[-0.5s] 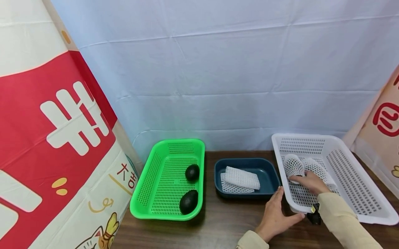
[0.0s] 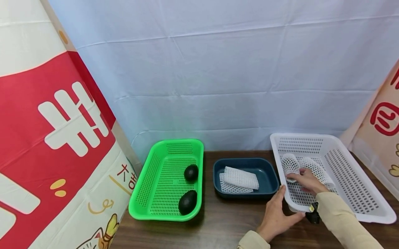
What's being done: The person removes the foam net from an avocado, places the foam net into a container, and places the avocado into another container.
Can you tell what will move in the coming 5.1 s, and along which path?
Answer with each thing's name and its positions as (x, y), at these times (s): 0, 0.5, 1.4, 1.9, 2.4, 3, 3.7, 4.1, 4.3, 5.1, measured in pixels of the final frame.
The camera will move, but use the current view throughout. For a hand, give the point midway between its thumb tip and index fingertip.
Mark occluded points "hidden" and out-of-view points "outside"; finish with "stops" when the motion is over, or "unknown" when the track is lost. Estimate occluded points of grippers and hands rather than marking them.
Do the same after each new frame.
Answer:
right hand: (299, 171) (298, 173) (297, 170) (301, 171) (300, 162) (295, 164) (295, 163) (295, 162) (295, 162) (298, 158)

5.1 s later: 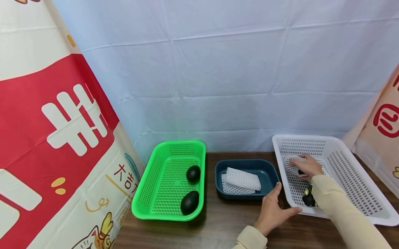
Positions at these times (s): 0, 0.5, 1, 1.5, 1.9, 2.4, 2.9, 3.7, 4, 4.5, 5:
dark green avocado: (301, 169) (303, 166) (303, 166) (303, 166) (300, 166) (297, 167) (289, 170) (270, 183) (263, 188) (260, 193) (256, 191)
white foam net sleeve: (299, 167) (300, 165) (302, 165) (303, 166) (301, 166) (298, 168) (291, 171) (271, 184) (265, 189) (260, 193) (256, 191)
left hand: (295, 194) (286, 191) (273, 187) (259, 185) (255, 183) (253, 184) (251, 183) (250, 182) (250, 180) (253, 182) (249, 181)
right hand: (300, 159) (304, 157) (310, 158) (310, 160) (309, 162) (304, 164) (296, 166) (278, 177) (272, 182) (266, 187) (266, 183)

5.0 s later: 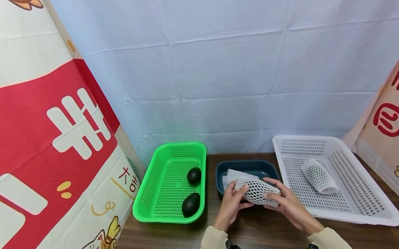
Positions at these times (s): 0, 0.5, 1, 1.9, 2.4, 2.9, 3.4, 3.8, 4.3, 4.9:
dark green avocado: (257, 192) (251, 193) (247, 197) (245, 214) (244, 219) (244, 222) stops
white foam net sleeve: (257, 192) (251, 192) (247, 197) (245, 213) (245, 219) (245, 222) (245, 224) stops
left hand: (250, 182) (247, 184) (243, 190) (242, 209) (241, 217) (240, 221) (240, 221) (231, 214) (238, 224) (242, 223)
right hand: (267, 184) (265, 186) (260, 193) (256, 211) (256, 216) (255, 219) (257, 221) stops

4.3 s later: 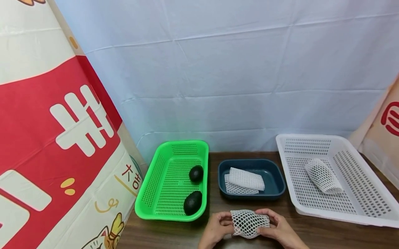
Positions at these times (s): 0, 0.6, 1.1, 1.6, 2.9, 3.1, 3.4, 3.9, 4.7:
dark green avocado: (247, 223) (247, 223) (245, 222) (243, 221) (236, 216) (232, 210) (221, 198) (202, 191) (177, 186)
white foam net sleeve: (249, 223) (250, 223) (250, 222) (251, 221) (256, 214) (257, 207) (259, 191) (254, 180) (252, 173)
left hand: (239, 223) (244, 222) (241, 221) (241, 220) (238, 215) (234, 209) (222, 197) (205, 191) (184, 185)
right hand: (261, 220) (260, 221) (261, 219) (266, 218) (270, 206) (271, 199) (272, 188) (268, 175) (265, 168)

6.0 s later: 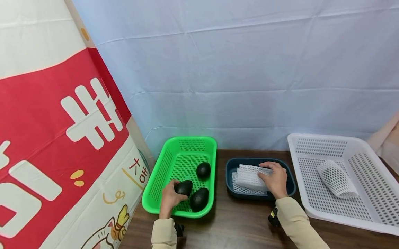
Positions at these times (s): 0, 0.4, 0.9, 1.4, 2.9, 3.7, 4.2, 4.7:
left hand: (189, 189) (189, 193) (190, 195) (190, 191) (191, 175) (207, 171) (219, 174) (233, 179)
right hand: (263, 169) (258, 173) (255, 181) (255, 181) (255, 167) (271, 154) (286, 154) (298, 154)

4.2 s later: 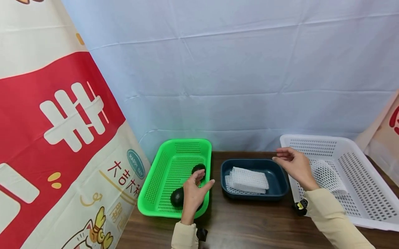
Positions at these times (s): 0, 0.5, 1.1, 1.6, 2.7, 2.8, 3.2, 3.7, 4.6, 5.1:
left hand: (214, 174) (228, 179) (241, 186) (254, 193) (280, 199) (282, 200) (291, 202) (295, 200) (304, 198) (308, 200)
right hand: (279, 154) (291, 154) (304, 152) (318, 152) (332, 156) (333, 156) (338, 157) (335, 160) (338, 166) (334, 173)

